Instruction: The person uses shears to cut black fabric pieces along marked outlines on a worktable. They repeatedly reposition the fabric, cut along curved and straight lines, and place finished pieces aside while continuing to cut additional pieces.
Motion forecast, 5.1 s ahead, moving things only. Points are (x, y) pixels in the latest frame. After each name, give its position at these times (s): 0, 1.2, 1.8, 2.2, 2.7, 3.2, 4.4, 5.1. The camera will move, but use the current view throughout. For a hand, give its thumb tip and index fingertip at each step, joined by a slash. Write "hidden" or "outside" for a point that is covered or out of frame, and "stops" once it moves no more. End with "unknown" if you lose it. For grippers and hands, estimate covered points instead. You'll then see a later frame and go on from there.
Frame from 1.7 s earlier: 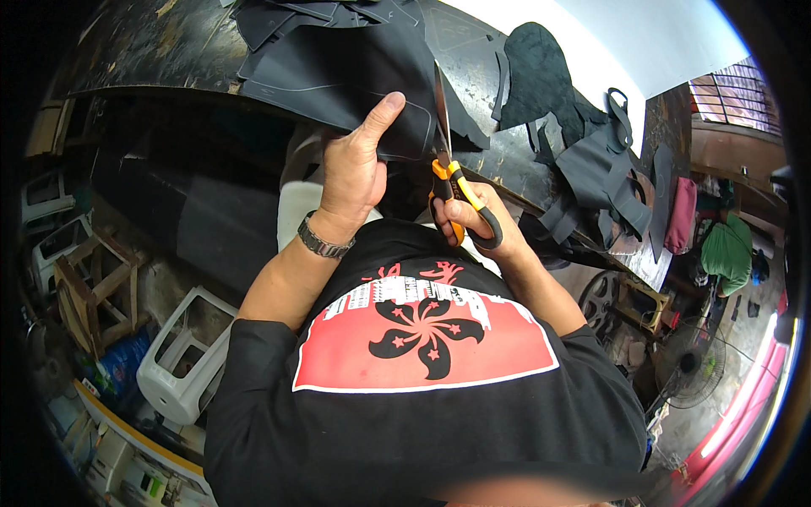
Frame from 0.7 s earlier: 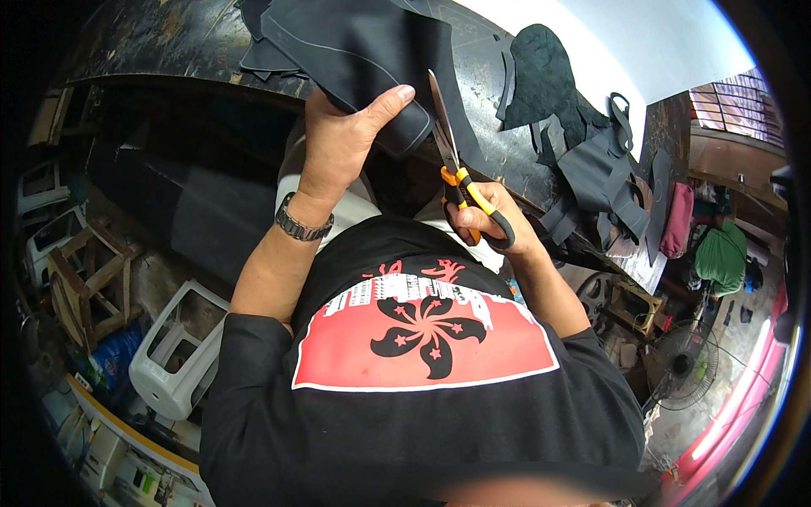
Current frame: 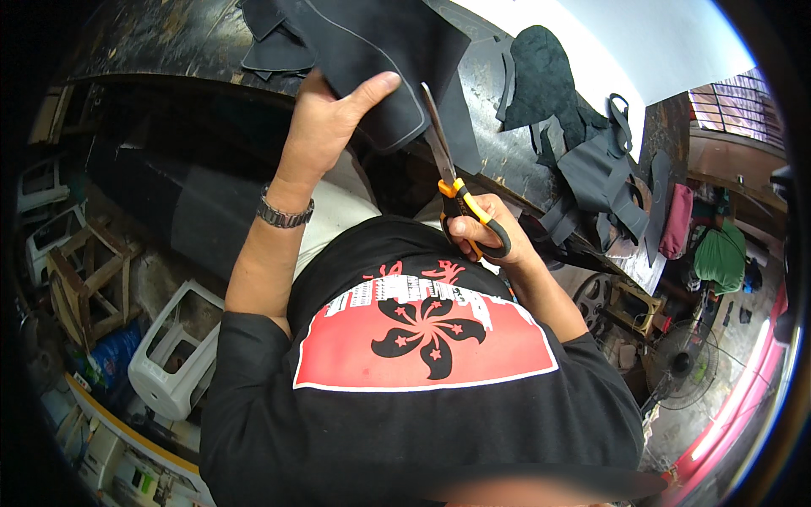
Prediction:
yellow and black shears: (451, 183) (458, 170) (458, 163) (460, 155) (458, 167) (459, 161) (457, 164) (458, 157)
black fabric piece with white outline: (370, 63) (383, 65) (392, 75) (398, 81) (394, 84) (400, 93) (403, 117) (408, 129)
left hand: (392, 80)/(378, 53) (403, 105)/(382, 25) (406, 115)/(393, 39) (407, 111)/(395, 33) (402, 115)/(395, 38) (416, 113)/(393, 30) (404, 101)/(385, 29) (413, 116)/(400, 43)
right hand: (447, 221)/(455, 233) (444, 210)/(463, 226) (445, 202)/(457, 220) (450, 196)/(452, 207) (448, 212)/(461, 222) (452, 202)/(452, 210) (449, 204)/(462, 218) (440, 195)/(455, 213)

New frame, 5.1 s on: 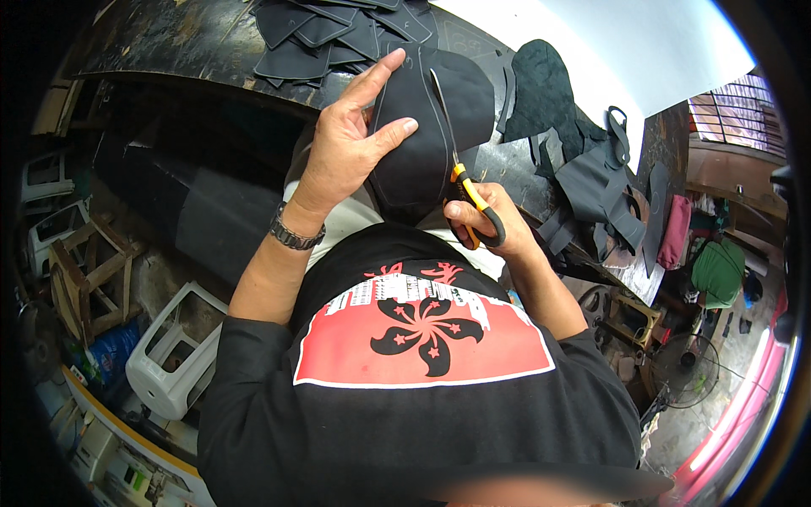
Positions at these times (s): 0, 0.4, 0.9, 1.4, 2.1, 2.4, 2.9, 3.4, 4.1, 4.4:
yellow and black shears: (459, 167) (461, 163) (468, 166) (457, 172) (482, 119) (508, 117) (608, 152) (591, 136) (676, 186) (666, 200)
black fabric piece with white outline: (412, 139) (415, 133) (418, 137) (421, 141) (403, 116) outside stops
black fabric offcut: hidden hidden hidden hidden (463, 87) (465, 110) (452, 126) (433, 134) (593, 182) (589, 160)
right hand: (441, 204)/(456, 221) (441, 194)/(448, 214) (446, 178)/(431, 194) (433, 177)/(429, 202) (486, 127)/(459, 161) (512, 133)/(486, 156) (584, 140)/(576, 143) (557, 131)/(556, 138) (642, 178)/(645, 178) (637, 189)/(638, 193)

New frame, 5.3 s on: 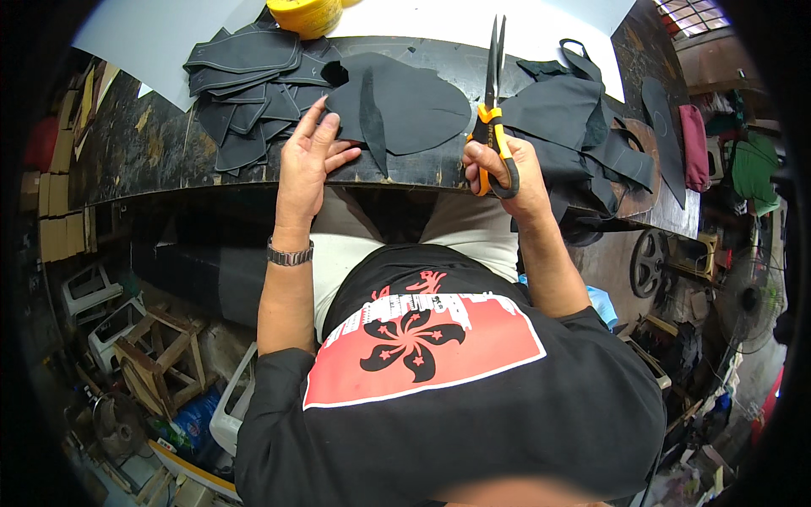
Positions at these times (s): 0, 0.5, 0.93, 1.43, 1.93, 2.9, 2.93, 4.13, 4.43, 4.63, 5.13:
yellow and black shears: (490, 114) (572, 113) (673, 133) (622, 107) (641, 119) (635, 124) (636, 120) (572, 84) (562, 92) (513, 111) (560, 38)
rounded black fabric piece with dark green back: (397, 106) (413, 109) (535, 113) (541, 108) (530, 103) (523, 117) (524, 113) (502, 86) (469, 91) (424, 114) (393, 225)
bunch of black fabric scraps: (577, 133) (577, 133) (577, 133) (579, 154) (577, 153) (587, 153) (588, 149) (530, 113) (499, 114) (445, 131) (408, 196)
left hand: (336, 121)/(330, 100) (372, 111)/(373, 83) (513, 98)/(487, 56) (542, 135)/(497, 46) (490, 104)/(464, 54) (478, 95)/(485, 87) (478, 94)/(486, 86) (520, 158)/(496, 59) (489, 151)/(475, 73) (446, 173)/(424, 107) (395, 238)/(392, 212)
right hand: (465, 146)/(465, 152) (521, 138)/(529, 142) (644, 135)/(660, 150) (597, 119)/(627, 117) (605, 119)/(625, 123) (600, 121)/(624, 124) (600, 120)/(624, 123) (512, 96)/(519, 90) (494, 111)/(488, 96) (440, 155)/(447, 124) (522, 59)/(534, 51)

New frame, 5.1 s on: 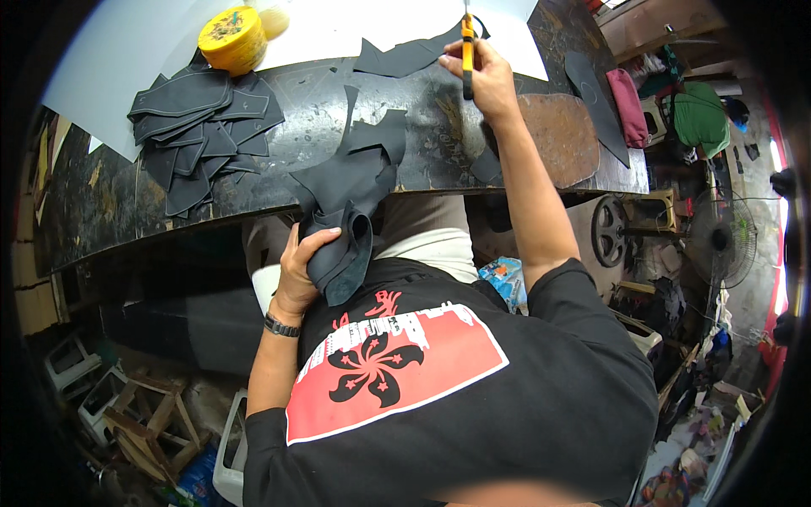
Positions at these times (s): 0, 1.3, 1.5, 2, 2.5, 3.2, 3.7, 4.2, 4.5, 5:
yellow and black shears: (468, 29) (386, 67) (385, 65) (383, 58) (351, 121) (551, 100) stops
black fabric scrap with loop: (416, 55) (416, 55) (416, 55) (416, 55) (416, 55) (428, 174) hidden hidden hidden hidden
left hand: (345, 255)/(337, 229) (362, 241)/(362, 222) (376, 247)/(373, 230) (373, 231)/(362, 208) (343, 142)/(333, 110) (410, 228)/(433, 207) (346, 252)/(343, 233) (356, 252)/(356, 227) (340, 259)/(342, 227) (268, 306)/(456, 223)
right hand: (438, 59)/(450, 49) (374, 57)/(388, 39) (381, 50)/(391, 36) (385, 57)/(391, 43) (360, 156)/(363, 137) (551, 117)/(571, 101) (381, 142)/(393, 101) (427, 198)/(430, 160) (578, 91)/(586, 91) (511, 135)/(517, 108)

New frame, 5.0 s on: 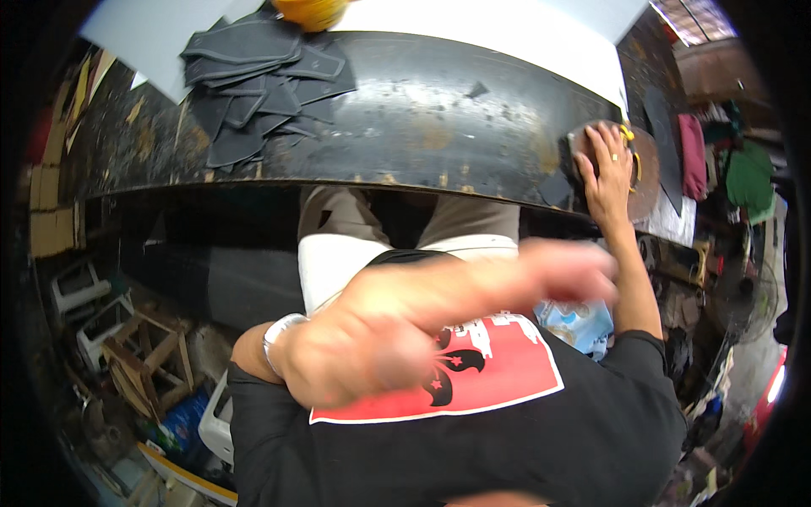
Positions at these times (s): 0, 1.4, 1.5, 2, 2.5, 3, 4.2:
light blue printed tote bag: (573, 324) (573, 324) (573, 324) (555, 371) (560, 362) (565, 365) (528, 371)
bundle of large marked black fabric sheets: hidden hidden hidden (545, 373) (545, 373) (559, 335) (634, 400)
left hand: (375, 365)/(548, 264) (465, 143)/(484, 121) (513, 228)/(535, 218) (552, 344)/(565, 322) (540, 288)/(584, 287) (543, 295)/(573, 301) (546, 350)/(586, 330)
right hand: (581, 156)/(592, 131) (470, 218)/(507, 186) (476, 284)/(492, 270) (479, 347)/(483, 341) (538, 345)/(555, 339) (545, 344)/(576, 336) (647, 464)/(673, 445)

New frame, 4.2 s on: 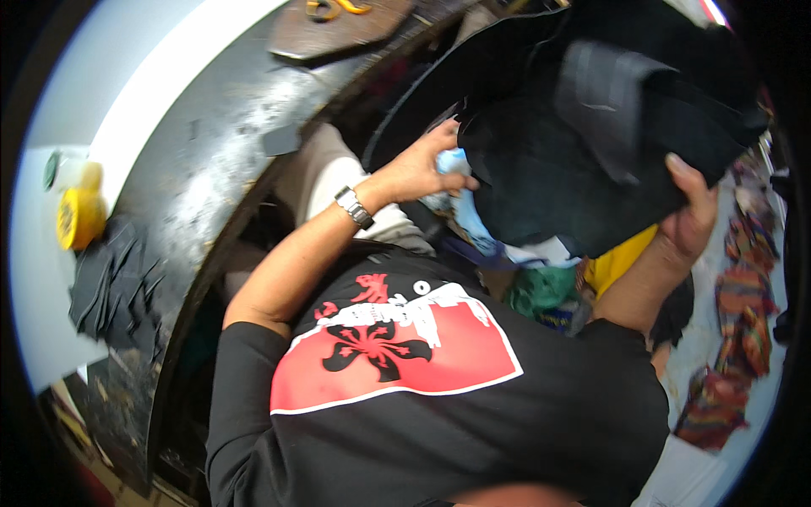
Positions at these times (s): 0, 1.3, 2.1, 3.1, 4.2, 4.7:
yellow and black shears: (327, 6) (327, 6) (327, 6) outside stops
light blue printed tote bag: (475, 222) (414, 178) stops
bundle of large marked black fabric sheets: (589, 133) (154, 138) (176, 118) (153, 134) (176, 117) (185, 127)
left hand: (468, 191)/(479, 138) (158, 185)/(141, 180) (159, 185)/(139, 177) (158, 180)/(119, 181) (200, 178)/(178, 152) (196, 208)/(181, 183)
right hand: (678, 168)/(679, 125) (219, 90)/(205, 60) (222, 39)/(236, 7) (347, 5)/outside (342, 11)/outside (348, 10)/(359, 2)

